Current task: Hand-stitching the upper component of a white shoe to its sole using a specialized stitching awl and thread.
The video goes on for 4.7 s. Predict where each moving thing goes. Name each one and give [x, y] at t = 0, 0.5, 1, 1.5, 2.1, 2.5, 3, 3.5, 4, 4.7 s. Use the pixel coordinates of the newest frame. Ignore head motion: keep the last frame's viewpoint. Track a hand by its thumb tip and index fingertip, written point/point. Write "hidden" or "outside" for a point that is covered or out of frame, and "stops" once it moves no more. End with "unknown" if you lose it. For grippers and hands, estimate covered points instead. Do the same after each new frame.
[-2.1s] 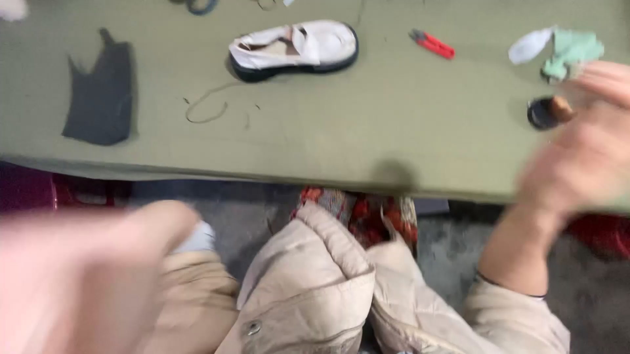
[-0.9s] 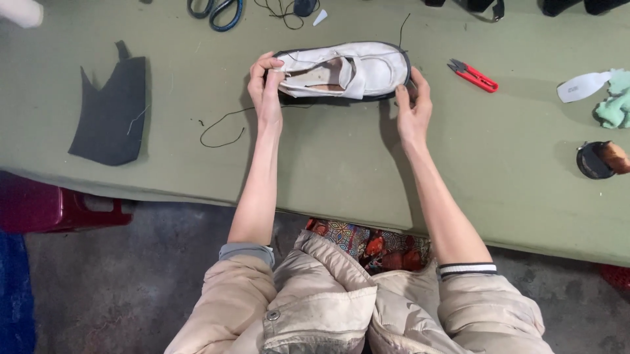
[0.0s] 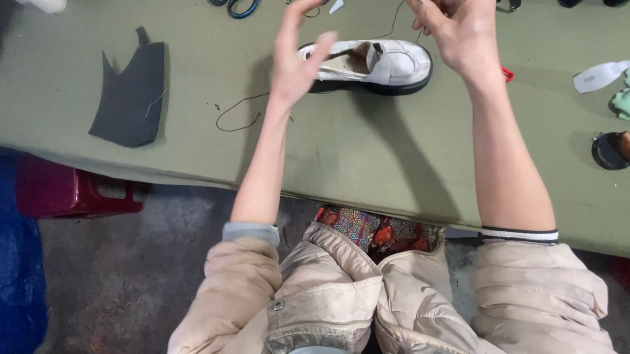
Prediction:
white loafer with black sole: [366, 67] [366, 67] [366, 67] [366, 67] [366, 67] [366, 67] [366, 67] [366, 64] [458, 91] [455, 105]
length of black thread: [398, 12] [424, 62] [442, 62] [357, 79] [311, 106] [348, 119] [297, 98] stops
left hand: [331, 37]/[322, 6] [390, 63]/[394, 63] [301, 37]/[287, 46] [248, 59]/[244, 72] [196, 54]/[201, 70] [223, 74]/[225, 91] [208, 59]/[199, 53] [332, 59]/[335, 44] [417, 59]/[429, 54] [407, 104]/[418, 99]
right hand: outside/[424, 9] [450, 61]/[455, 68] [484, 70]/[485, 76] [462, 81]/[468, 104] [402, 136]/[405, 148] [445, 132]/[448, 147] [418, 97]/[418, 102] [369, 62]/[379, 46] [469, 102]/[477, 68] [453, 138]/[456, 116]

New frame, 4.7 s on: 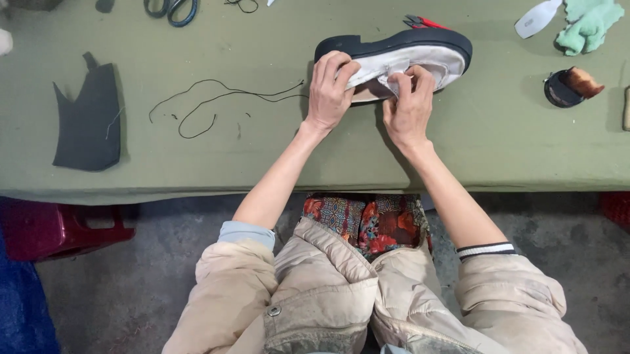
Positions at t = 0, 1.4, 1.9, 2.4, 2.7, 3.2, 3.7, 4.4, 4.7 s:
white loafer with black sole: [393, 65] [395, 50] [398, 46] [395, 50] stops
wooden-handled stitching awl: [626, 104] [626, 104] [626, 104] [626, 104] [629, 89] [551, 80] [408, 65] [417, 58] [418, 60]
left hand: [349, 73]/[355, 65] [383, 85]/[381, 70] [373, 44]/[379, 48] [375, 46]/[373, 49] [374, 48]/[375, 50] [370, 50]/[373, 51] [371, 50]/[377, 51] [367, 67]/[369, 43] [370, 60]/[375, 35]
right hand: [400, 99]/[396, 75] [407, 55]/[402, 40] [433, 65]/[433, 50] [620, 103]/outside [625, 93]/[629, 102] outside/[628, 123] [404, 75]/[412, 63] [406, 68]/[403, 58] [406, 70]/[403, 55]

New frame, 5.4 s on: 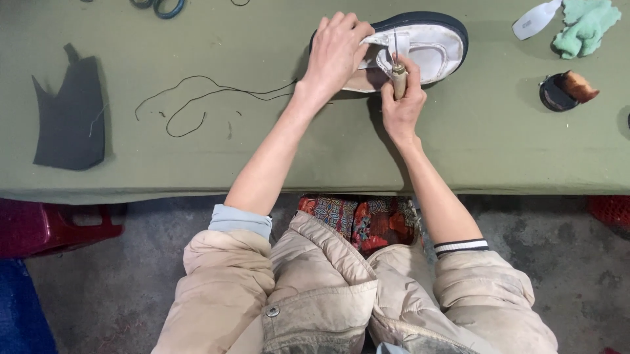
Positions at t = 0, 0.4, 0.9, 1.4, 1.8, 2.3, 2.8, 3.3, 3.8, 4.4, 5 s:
wooden-handled stitching awl: [399, 76] [408, 81] [411, 95] [403, 98] [403, 94] [407, 74] [398, 52] [396, 43] [396, 35] [395, 37] [398, 33]
left hand: [365, 44]/[368, 34] [366, 29]/[369, 29] [370, 30]/[372, 29] [364, 68]/[366, 57] [370, 62]/[376, 49] [373, 34]/[376, 31] [375, 33]/[370, 32] [370, 32]/[366, 38] stops
right hand: [395, 84]/[398, 59] [397, 80]/[404, 63] [403, 94]/[401, 70] [399, 103]/[402, 76] [397, 98]/[402, 68] [400, 80]/[402, 52] [393, 65]/[399, 45] [392, 63]/[399, 39] [391, 60]/[392, 43] [390, 57]/[392, 43] [393, 53]/[392, 46]

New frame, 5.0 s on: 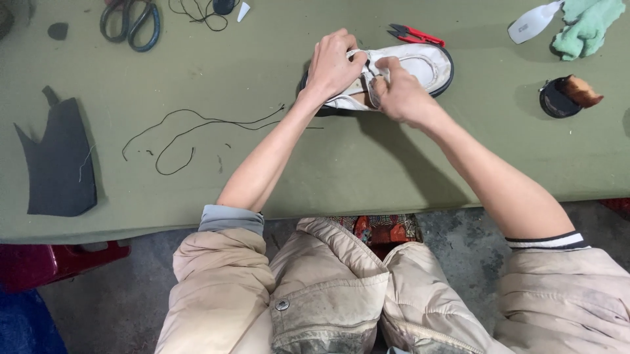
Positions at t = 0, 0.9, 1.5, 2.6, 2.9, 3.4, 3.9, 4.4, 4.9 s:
white loafer with black sole: [379, 77] [379, 76] [385, 84] [378, 105] [378, 104] [368, 77] stops
wooden-handled stitching awl: [379, 82] [368, 84] [380, 106] [381, 134] [382, 135] [366, 84] [363, 82] stops
left hand: [357, 53]/[349, 62] [357, 54]/[350, 62] [360, 78]/[359, 72] [365, 123]/[359, 109] [363, 120]/[359, 107] [340, 62]/[341, 58] [340, 61]/[339, 55] [340, 60]/[339, 60] [335, 64]/[340, 60]
right hand: [379, 79]/[378, 67] [378, 108]/[376, 71] [376, 113]/[393, 79] [380, 141]/[387, 112] [379, 141]/[388, 110] [375, 96]/[381, 70] [383, 96]/[380, 78] [365, 84]/[378, 82] [366, 98]/[377, 82]

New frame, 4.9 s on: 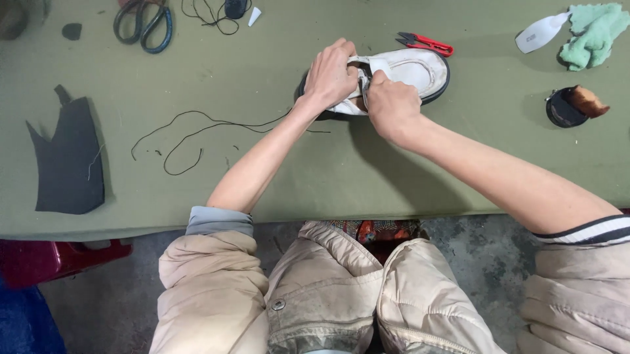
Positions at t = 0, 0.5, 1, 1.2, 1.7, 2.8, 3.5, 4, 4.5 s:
white loafer with black sole: [374, 83] [374, 85] [383, 93] [381, 90] [384, 91] [383, 84] [385, 94] [380, 78] [381, 84]
wooden-handled stitching awl: [367, 88] [370, 88] [386, 117] [385, 123] [385, 129] [390, 123] [388, 125] [386, 83] [384, 75]
left hand: [344, 69]/[349, 66] [344, 66]/[350, 65] [360, 107]/[349, 77] [359, 113]/[350, 87] [357, 121]/[345, 97] [361, 115]/[355, 86] [376, 119]/[360, 87] [344, 65]/[354, 56] [355, 63]/[362, 58]
right hand: [373, 104]/[385, 88] [370, 83]/[385, 90] [383, 122]/[392, 113] [381, 127]/[392, 116] [379, 134]/[390, 122] [385, 126]/[394, 119] [382, 128]/[394, 119] [385, 95]/[398, 87] [393, 84]/[401, 72]

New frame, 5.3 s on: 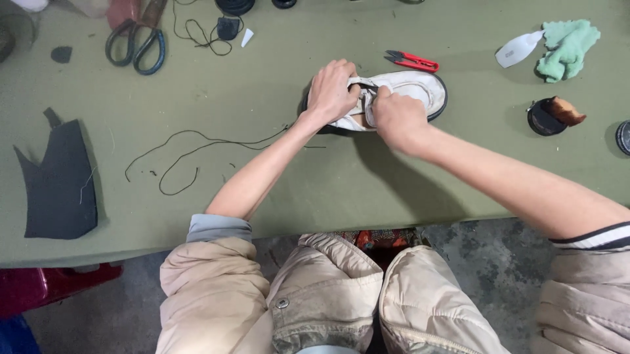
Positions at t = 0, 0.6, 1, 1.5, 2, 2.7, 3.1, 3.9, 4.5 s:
white loafer with black sole: [375, 101] [376, 101] [375, 101] [376, 101] [376, 111] [381, 127] stops
wooden-handled stitching awl: [374, 96] [372, 93] [372, 99] [372, 106] [373, 113] [375, 139] [369, 143] stops
length of black thread: [209, 139] [209, 139] [209, 139] [209, 139] [209, 139] [209, 139] [209, 139] [208, 129] [224, 86]
left hand: [353, 84]/[352, 82] [353, 86]/[350, 83] [353, 88]/[351, 85] [356, 89]/[351, 84] [364, 107]/[358, 97] [359, 136]/[361, 117] [246, 150]/[240, 137] [199, 135]/[202, 138] [211, 91]/[215, 79]
right hand: [387, 112]/[389, 102] [377, 101]/[385, 108] [379, 110]/[381, 101] [365, 99]/[376, 103] [371, 123]/[382, 116] [370, 144]/[379, 135] [364, 142]/[374, 139] stops

